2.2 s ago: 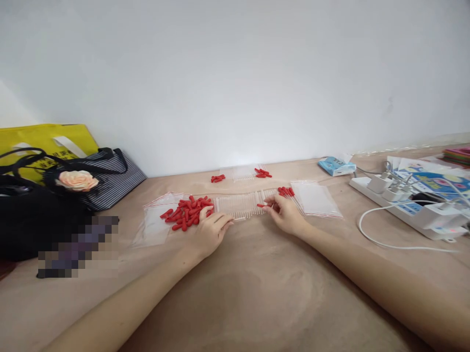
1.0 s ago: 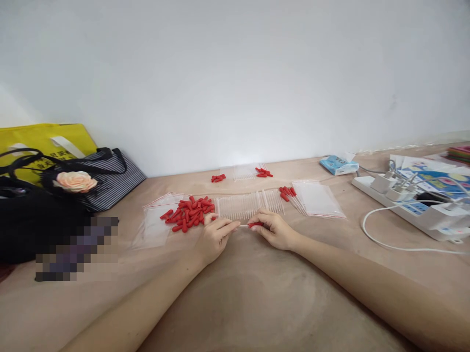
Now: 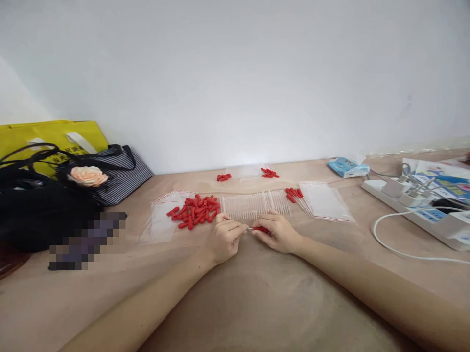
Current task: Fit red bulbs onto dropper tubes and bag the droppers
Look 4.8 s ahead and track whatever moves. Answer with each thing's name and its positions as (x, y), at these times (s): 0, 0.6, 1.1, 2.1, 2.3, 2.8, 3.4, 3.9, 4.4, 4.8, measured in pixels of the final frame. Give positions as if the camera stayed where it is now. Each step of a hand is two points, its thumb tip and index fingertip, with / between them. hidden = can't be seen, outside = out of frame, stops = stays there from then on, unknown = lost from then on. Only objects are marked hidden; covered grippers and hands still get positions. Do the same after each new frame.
red rubber bulb: (260, 230) (264, 223) (286, 189) (289, 191) hidden hidden hidden hidden hidden hidden
clear dropper tube: (248, 230) (248, 227) (269, 207) hidden hidden hidden hidden hidden hidden hidden
red rubber bulb: hidden hidden hidden hidden hidden hidden (265, 214) (252, 228) (252, 235) (252, 241)
left hand: (242, 230)/(251, 232) (243, 230)/(247, 229) (245, 232)/(249, 231) (247, 227)/(247, 229) (258, 208)/(255, 209) (278, 201)/(268, 195) (234, 222)/(234, 228) (233, 228)/(240, 231) (231, 229)/(240, 229) (231, 228)/(236, 231)
right hand: (254, 233)/(253, 232) (261, 229)/(259, 226) (281, 191)/(282, 181) (290, 198)/(292, 199) (291, 198)/(295, 199) (292, 197)/(296, 200) (266, 216)/(274, 224) (266, 222)/(248, 223) (256, 232)/(242, 236) (254, 236)/(246, 239)

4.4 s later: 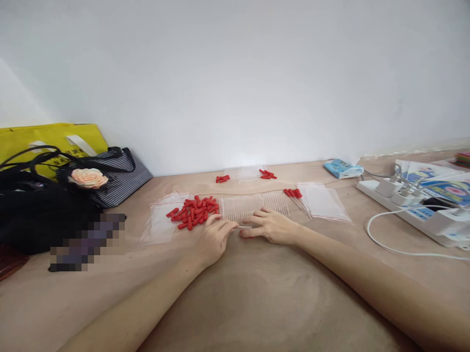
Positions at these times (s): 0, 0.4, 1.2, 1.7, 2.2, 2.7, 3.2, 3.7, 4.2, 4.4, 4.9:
red rubber bulb: (251, 235) (251, 241) (258, 230) (260, 230) (261, 233) (261, 235) (261, 230) (257, 210) (286, 185) (289, 189) (296, 193)
clear dropper tube: (242, 227) (239, 226) (245, 229) (247, 230) (248, 233) (248, 234) (248, 231) (246, 221) (298, 207) (300, 207) (305, 208)
left hand: (230, 229)/(239, 229) (230, 228)/(235, 231) (237, 230)/(241, 232) (236, 232)/(244, 233) (237, 234)/(244, 237) (240, 235)/(245, 239) (242, 234)/(246, 235) (242, 226)/(245, 234) (247, 233)/(249, 234) stops
right hand: (255, 232)/(241, 236) (252, 236)/(245, 239) (258, 234)/(254, 233) (258, 234)/(254, 235) (257, 237)/(255, 238) (255, 238)/(254, 239) (257, 237)/(254, 232) (254, 222)/(254, 217) (284, 191)/(286, 196) (287, 193)/(289, 195) (302, 200)/(301, 195)

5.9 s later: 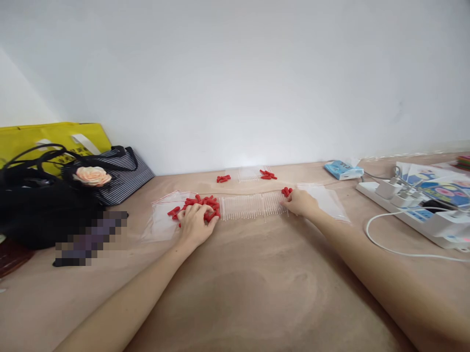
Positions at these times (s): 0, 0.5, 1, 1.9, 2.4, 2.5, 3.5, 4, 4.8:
red rubber bulb: hidden (210, 216) (241, 238) (242, 227) (239, 227) (239, 228) (240, 240) (241, 238) (243, 234)
clear dropper tube: hidden hidden (271, 214) (255, 226) (251, 227) (252, 227) (251, 235) stops
left hand: (216, 217)/(212, 214) (217, 213)/(215, 213) (235, 243)/(241, 239) (242, 230)/(246, 229) (243, 229)/(245, 231) (243, 229)/(246, 232) (247, 238)/(247, 243) (247, 238)/(247, 243) (243, 233)/(242, 242)
right hand: (282, 203)/(289, 207) (284, 203)/(289, 207) (271, 215)/(273, 218) (264, 231)/(259, 230) (260, 233)/(254, 232) (260, 234)/(253, 232) (257, 236)/(255, 242) (255, 236)/(254, 242) (259, 235)/(254, 236)

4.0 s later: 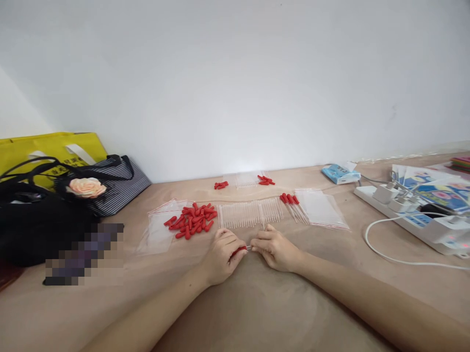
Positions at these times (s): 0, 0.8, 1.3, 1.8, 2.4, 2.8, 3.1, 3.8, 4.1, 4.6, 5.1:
red rubber bulb: (239, 250) (242, 246) (240, 240) (270, 218) (295, 199) stops
clear dropper tube: (250, 247) (251, 244) (255, 238) (274, 228) (293, 219) (304, 214) stops
red rubber bulb: hidden hidden hidden hidden hidden hidden hidden (245, 255) (250, 258) (233, 240) (233, 238)
clear dropper tube: hidden hidden hidden (261, 216) (261, 216) (261, 216) (261, 214) (253, 231) (257, 221) (251, 228) (247, 237)
left hand: (246, 249)/(246, 254) (241, 245)/(242, 253) (243, 245)/(244, 240) (238, 245)/(241, 232) (227, 234)/(223, 237) (205, 214)/(199, 218) (202, 213)/(199, 220) (227, 258)/(243, 249) (248, 254)/(255, 257) (235, 244)/(239, 240) (236, 242)/(240, 241)
right hand: (255, 246)/(253, 253) (259, 245)/(253, 247) (266, 239)/(261, 241) unknown

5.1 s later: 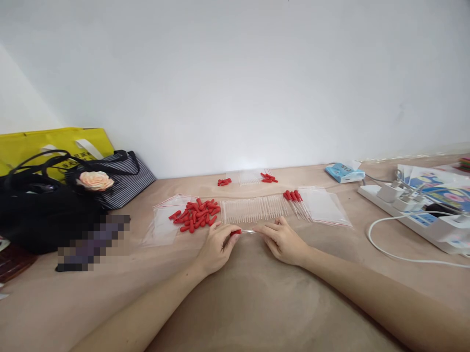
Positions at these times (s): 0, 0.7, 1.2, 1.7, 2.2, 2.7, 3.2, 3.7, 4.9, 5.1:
red rubber bulb: (236, 232) (238, 241) (237, 242) (237, 240) (261, 200) (284, 192) stops
clear dropper tube: (250, 231) (250, 239) (247, 240) (246, 239) (271, 209) hidden hidden hidden (290, 208) (290, 208)
left hand: (239, 236)/(242, 235) (241, 241)/(243, 245) (242, 243)/(243, 247) (239, 240)/(242, 243) (237, 236)/(237, 222) (236, 238)/(238, 235) (236, 238)/(239, 235) (236, 238)/(239, 235) (219, 208)/(218, 211) (218, 206)/(219, 208)
right hand: (265, 235)/(251, 230) (264, 239)/(256, 243) (253, 240)/(253, 247) (253, 240)/(252, 245) (274, 213)/(271, 213) (287, 201)/(286, 200) (286, 202)/(286, 207) (283, 204)/(282, 201) (267, 237)/(268, 235) (266, 234)/(268, 235)

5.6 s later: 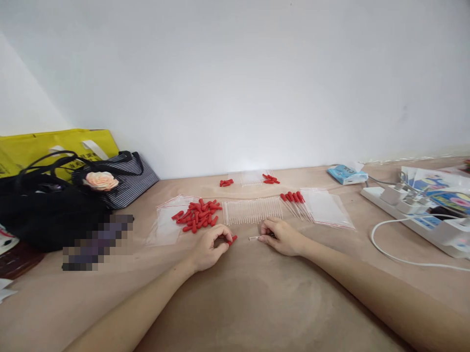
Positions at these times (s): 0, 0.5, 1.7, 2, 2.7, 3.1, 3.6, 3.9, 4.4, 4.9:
red rubber bulb: (232, 240) (237, 232) (243, 236) (244, 240) (241, 239) (264, 193) (285, 196) stops
clear dropper tube: (256, 238) (256, 235) (254, 235) (254, 238) (253, 236) (277, 204) (293, 206) hidden hidden hidden
left hand: (230, 242)/(232, 243) (241, 233)/(242, 235) (247, 236)/(249, 241) (249, 241)/(249, 245) (248, 239)/(248, 243) (242, 235)/(238, 216) (240, 238)/(243, 232) (237, 233)/(236, 230) (218, 219)/(213, 218) (215, 215)/(213, 216)
right hand: (262, 238)/(265, 238) (263, 235)/(265, 236) (260, 237)/(258, 240) (261, 239)/(258, 244) (259, 239)/(257, 240) (279, 207)/(277, 209) (293, 204)/(291, 203) (289, 205)/(291, 208) (287, 210)/(294, 215) (289, 206)/(292, 209)

